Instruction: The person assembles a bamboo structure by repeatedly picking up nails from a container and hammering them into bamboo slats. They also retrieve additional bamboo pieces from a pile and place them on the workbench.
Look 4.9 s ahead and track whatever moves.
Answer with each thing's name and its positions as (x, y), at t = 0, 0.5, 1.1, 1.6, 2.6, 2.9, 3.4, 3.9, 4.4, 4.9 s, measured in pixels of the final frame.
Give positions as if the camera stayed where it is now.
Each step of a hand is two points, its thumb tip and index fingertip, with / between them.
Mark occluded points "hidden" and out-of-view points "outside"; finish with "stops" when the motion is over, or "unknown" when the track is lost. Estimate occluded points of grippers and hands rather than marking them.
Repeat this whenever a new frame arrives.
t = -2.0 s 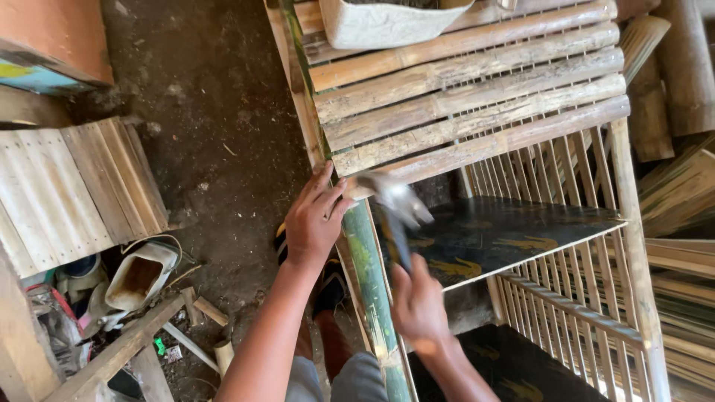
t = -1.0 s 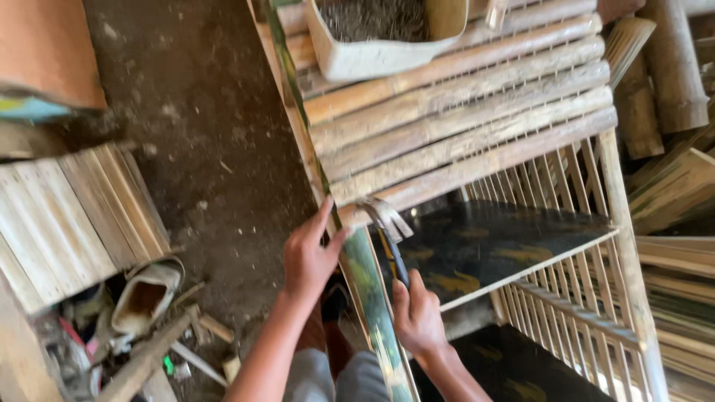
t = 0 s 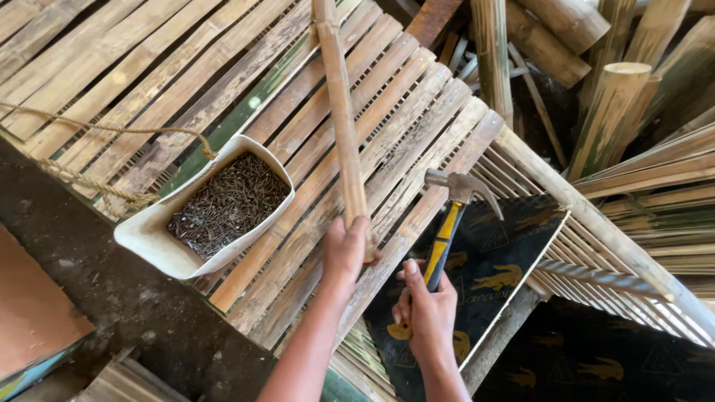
claw hammer with yellow and black handle: (446, 234) (502, 236) (464, 229) (352, 237) (542, 94) (518, 101) (519, 99) (561, 157) (545, 154) (549, 161)
single bamboo slat: (342, 117) (458, 235) (432, 239) (422, 249) (402, 255) (401, 255) (408, 239) (407, 244) stops
left hand: (367, 217)/(366, 224) (385, 352)/(373, 325) (357, 363)/(341, 336) (263, 193)/(256, 184) (468, 202)/(472, 196) (451, 206)/(456, 208) (487, 133)/(488, 125) (493, 137)/(492, 133) (475, 146)/(487, 111) (486, 143)/(490, 113)
right hand: (408, 263)/(405, 272) (465, 250)/(465, 247) (431, 247)/(440, 238) (343, 292)/(343, 276) (514, 123)/(519, 121) (495, 128)/(495, 132) (497, 131)/(496, 135) (549, 195)/(541, 195) (542, 180)/(545, 191) (546, 189)/(543, 195)

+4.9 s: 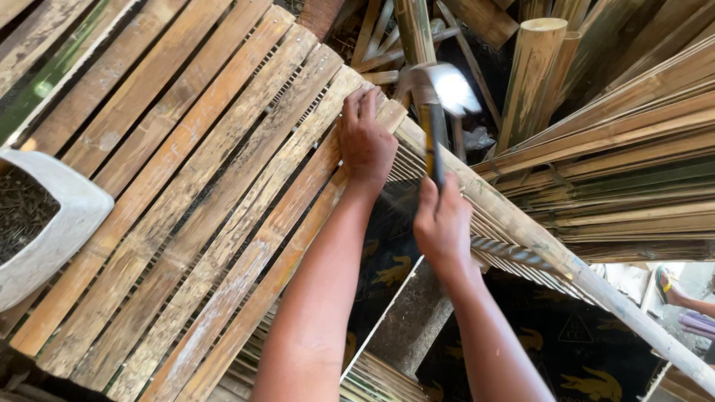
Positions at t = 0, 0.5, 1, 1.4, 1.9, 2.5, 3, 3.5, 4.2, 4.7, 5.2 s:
claw hammer with yellow and black handle: (433, 145) (261, 275) (16, 291) outside outside outside outside outside outside (199, 396) (118, 377)
left hand: (380, 124)/(378, 90) (21, 233)/(34, 219) (88, 216)/(86, 204) (40, 206)/(59, 206) (95, 338)/(102, 323) (202, 370)/(206, 369) (217, 371)/(192, 368) (205, 396)/(181, 387) (208, 393)/(170, 384) outside outside
right hand: (429, 179)/(432, 184) (309, 313)/(305, 304) (156, 309)/(174, 307) (155, 313)/(168, 317) outside outside outside outside outside (277, 377)/(293, 372) outside

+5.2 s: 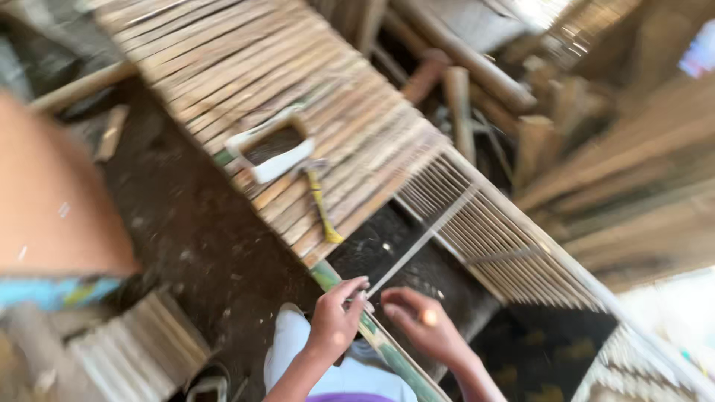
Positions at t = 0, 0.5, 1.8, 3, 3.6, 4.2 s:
left hand: (362, 295)/(364, 278) outside outside unknown
right hand: (390, 315)/(387, 303) outside outside unknown

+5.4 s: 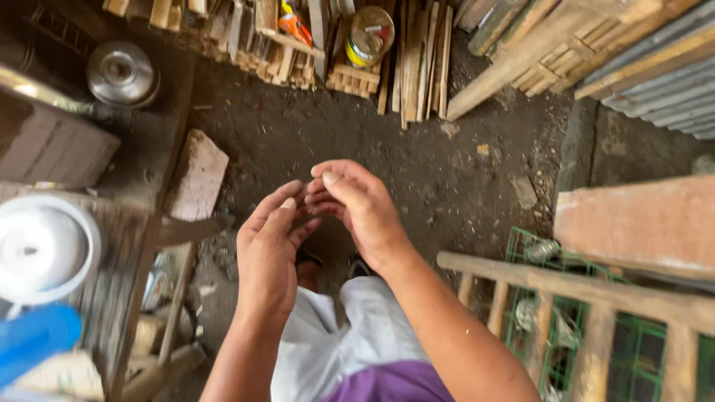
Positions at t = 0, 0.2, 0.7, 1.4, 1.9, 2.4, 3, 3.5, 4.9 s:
bundle of split bamboo slats: (293, 69) (293, 69) (293, 69) (293, 69) (293, 69) (255, 66) (251, 64) (252, 65) (267, 85)
left hand: (287, 204)/(299, 186) (260, 119)/(272, 113) (230, 80)/(231, 79) (220, 40)/(204, 49) (226, 48)/(197, 32) (248, 50)/(223, 21) (244, 33)/(230, 19) (252, 46)/(231, 29) (261, 79)/(270, 96)
right hand: (333, 179)/(317, 175) (300, 98)/(291, 96) (280, 77)/(282, 74) (266, 41)/(273, 35) (273, 43)/(282, 38) (264, 46)/(266, 46) (268, 43)/(267, 41) (262, 46)/(270, 43) (295, 72)/(292, 83)

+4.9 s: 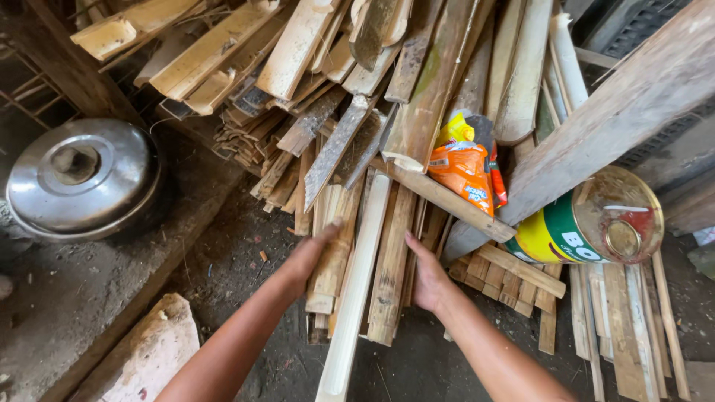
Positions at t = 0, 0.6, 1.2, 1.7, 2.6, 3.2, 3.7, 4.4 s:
bundle of split bamboo slats: (357, 251) (349, 280) (366, 340) outside outside outside hidden hidden
left hand: (338, 227)/(340, 256) (329, 247)/(334, 252) (369, 360)/(301, 335) outside outside unknown
right hand: (404, 232)/(384, 243) (384, 251)/(378, 255) (388, 355)/(392, 347) outside outside unknown

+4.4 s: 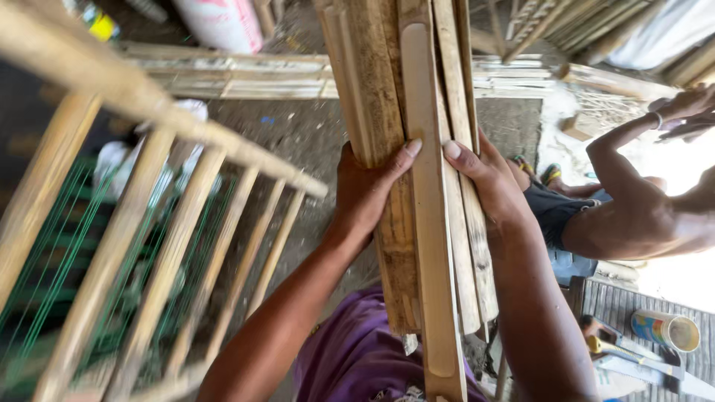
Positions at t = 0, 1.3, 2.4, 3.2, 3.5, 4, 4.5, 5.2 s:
bundle of split bamboo slats: (422, 156) outside outside outside outside outside outside outside
left hand: (414, 149)/(400, 136) outside outside outside outside outside outside outside
right hand: (451, 146)/(456, 117) outside outside outside outside outside outside outside

